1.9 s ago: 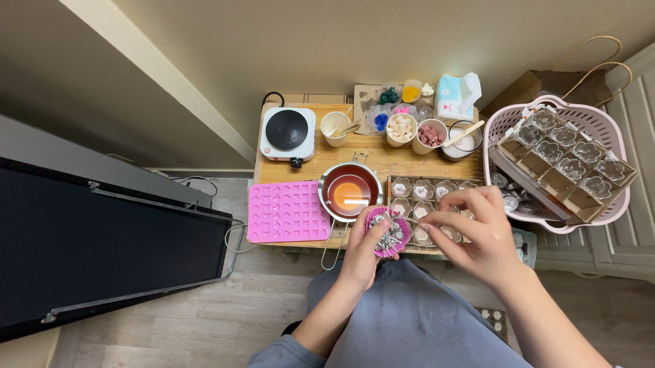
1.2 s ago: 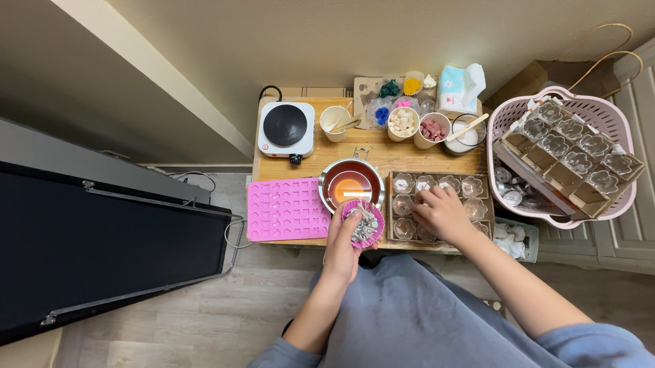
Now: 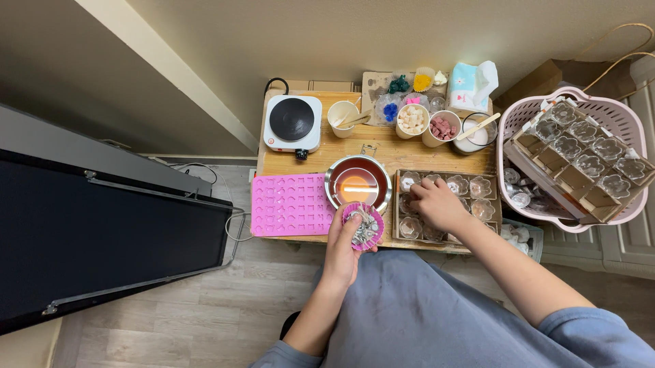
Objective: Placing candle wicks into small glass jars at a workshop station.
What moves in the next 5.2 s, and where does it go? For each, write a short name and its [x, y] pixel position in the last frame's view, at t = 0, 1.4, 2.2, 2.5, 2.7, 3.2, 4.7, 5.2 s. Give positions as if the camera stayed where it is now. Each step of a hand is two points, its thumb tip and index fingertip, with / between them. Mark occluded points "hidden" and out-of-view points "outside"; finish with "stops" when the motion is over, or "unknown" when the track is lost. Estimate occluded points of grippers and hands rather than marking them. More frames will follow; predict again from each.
pink silicone cup of wicks: [362, 227] [380, 225] [422, 227] [437, 228] [439, 228] [440, 228] [396, 219] [394, 218]
candle wick with metal tab: hidden hidden [434, 207] [448, 211] [458, 213] [466, 220] [428, 211] [426, 212]
left hand: [355, 216]/[360, 206] [363, 210]/[379, 203] [403, 206]/[425, 207] [429, 213]/[440, 209] [437, 215]/[442, 209] [444, 219]/[444, 209] [384, 204]/[397, 202] [383, 203]/[396, 201]
right hand: [424, 213]/[417, 209] [421, 198]/[417, 186] [445, 214]/[438, 208] [462, 211]/[457, 209] [475, 215]/[472, 205] [483, 224]/[477, 206] [432, 212]/[433, 208] [434, 215]/[434, 210]

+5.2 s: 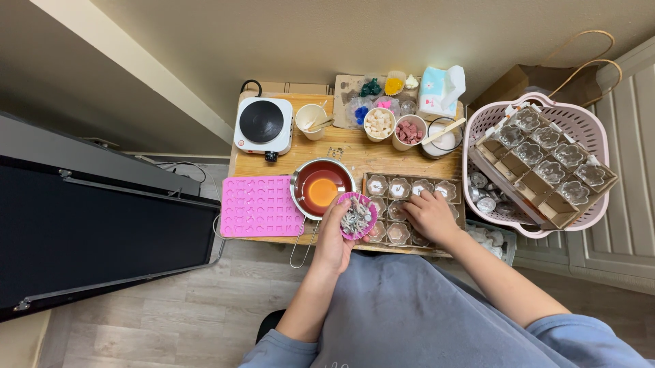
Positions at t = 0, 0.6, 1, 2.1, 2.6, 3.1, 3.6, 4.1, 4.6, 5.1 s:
pink silicone cup of wicks: [355, 216] [355, 216] [356, 215] [396, 223] [400, 222] [397, 223] [401, 223] [400, 221] [395, 220] [395, 220]
left hand: [344, 201]/[358, 199] [343, 201]/[357, 200] [344, 201]/[358, 199] [380, 201]/[398, 205] [386, 202]/[403, 203] [384, 202]/[403, 201] [396, 207]/[405, 203] stops
right hand: [405, 214]/[405, 209] [406, 214]/[407, 209] [407, 213]/[410, 208] [417, 214]/[417, 210] [419, 216]/[420, 200] [414, 224]/[416, 210] [425, 224]/[423, 215] [418, 218]/[420, 210] [416, 224]/[422, 212] [418, 214]/[426, 208]

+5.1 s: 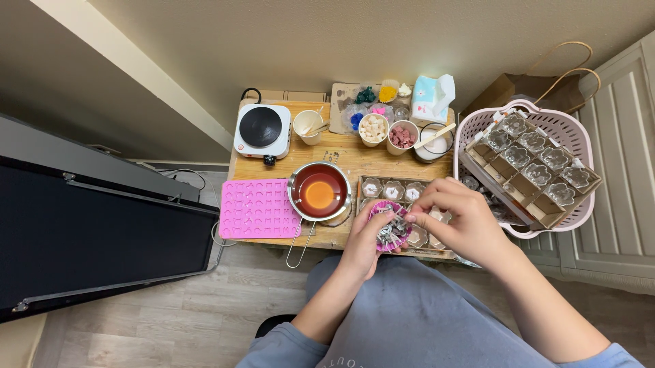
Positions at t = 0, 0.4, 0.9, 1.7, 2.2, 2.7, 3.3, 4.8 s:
pink silicone cup of wicks: [390, 226] [378, 223] [357, 223] [350, 225] [352, 226] [353, 226] [353, 226] [400, 228]
candle wick with metal tab: [402, 216] [425, 207] [415, 212] [412, 212] [412, 211] [412, 213] [412, 213] hidden
left hand: [389, 214]/[395, 208] [371, 209]/[380, 206] [350, 208]/[360, 205] [345, 210]/[354, 205] [345, 212]/[355, 206] [347, 211]/[356, 206] [349, 212]/[357, 209] [384, 205]/[404, 206]
right hand: [411, 219]/[419, 214] [435, 204]/[435, 204] [416, 212]/[423, 208] [412, 214]/[417, 209] [412, 212]/[417, 208] [411, 213]/[417, 210] [412, 214]/[417, 211] [419, 238]/[420, 224]

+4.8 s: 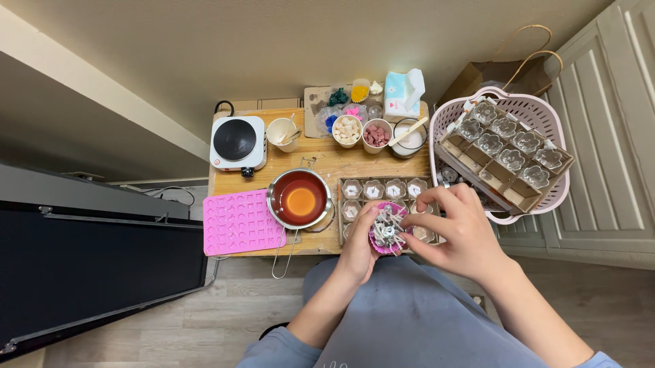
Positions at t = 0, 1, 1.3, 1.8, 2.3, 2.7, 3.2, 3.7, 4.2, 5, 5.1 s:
pink silicone cup of wicks: [389, 229] [400, 229] [397, 232] [394, 236] [391, 235] [391, 235] [381, 232] [373, 233] stops
candle wick with metal tab: hidden [401, 207] [400, 208] [394, 211] [393, 208] [399, 206] [443, 204] [426, 211] [424, 210] [430, 214] [430, 214]
left hand: [371, 208]/[391, 206] [399, 214]/[404, 201] [400, 215]/[405, 209] [393, 215]/[399, 212] [388, 215]/[395, 215] [390, 216]/[396, 215] [376, 211]/[385, 212] [366, 211]/[378, 214] stops
right hand: [407, 239]/[406, 224] [411, 214]/[408, 205] [411, 212]/[405, 205] [403, 214]/[397, 212] [397, 207]/[400, 196] [407, 209]/[408, 199] [450, 209]/[453, 201] [430, 214]/[432, 209] [428, 210]/[431, 207] [434, 214]/[437, 214] [434, 214]/[438, 214]

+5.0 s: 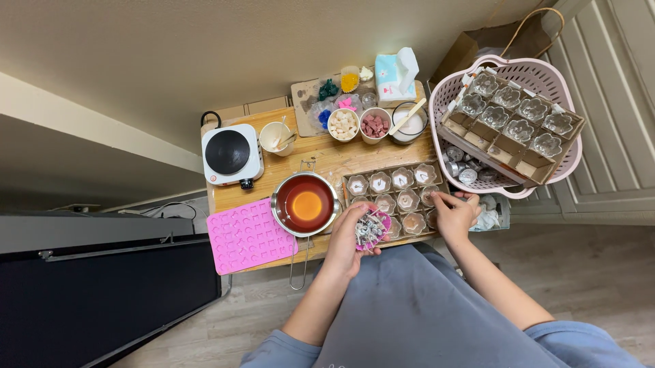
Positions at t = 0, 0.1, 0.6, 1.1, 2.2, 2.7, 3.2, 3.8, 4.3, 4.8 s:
pink silicone cup of wicks: [370, 229] [370, 230] [371, 229] [371, 229] [372, 227] [371, 224] [375, 221] [379, 221] [380, 218] [377, 213]
left hand: [362, 206]/[374, 208] [362, 206]/[374, 208] [362, 207]/[374, 208] [363, 207]/[375, 208] [359, 204]/[375, 206] [345, 200]/[379, 202] [347, 199]/[380, 201] [356, 203]/[381, 200] [360, 202]/[381, 196] [353, 200]/[376, 193]
right hand: [433, 195]/[437, 194] [433, 195]/[437, 194] [436, 195]/[440, 194] [436, 195]/[441, 194] [441, 196]/[439, 186] [416, 187]/[416, 178] [393, 210]/[388, 201] [396, 212]/[392, 205] [391, 200]/[389, 193] [392, 207]/[387, 192]

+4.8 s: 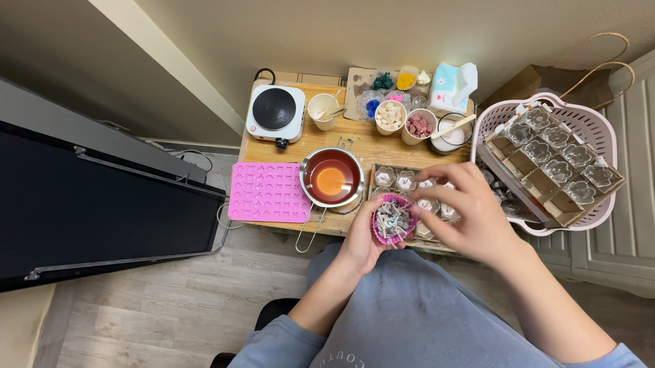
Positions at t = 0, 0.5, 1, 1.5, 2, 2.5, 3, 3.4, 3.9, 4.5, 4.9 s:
pink silicone cup of wicks: [393, 219] [392, 217] [392, 218] [389, 220] [386, 219] [369, 218] [336, 218] [334, 223] [333, 223] [333, 223] [346, 224]
candle wick with metal tab: hidden hidden hidden hidden [408, 235] [420, 229] [382, 222] [382, 222] [381, 222] stops
left hand: [375, 198]/[398, 200] [390, 211]/[395, 195] [381, 207]/[395, 196] [378, 199]/[391, 198] [388, 208]/[390, 199] [367, 204]/[373, 200] [329, 203]/[337, 198] [326, 210]/[335, 206] [326, 209]/[334, 204] [326, 208]/[334, 204] [324, 204]/[353, 208]
right hand: [416, 213]/[416, 197] [409, 231]/[408, 220] [426, 210]/[423, 202] [413, 224]/[410, 217] [419, 239]/[416, 227] [430, 230]/[430, 221] [390, 227]/[390, 222] [390, 228]/[387, 221] [392, 229]/[386, 222] [387, 228]/[382, 221] [404, 193]/[404, 185]

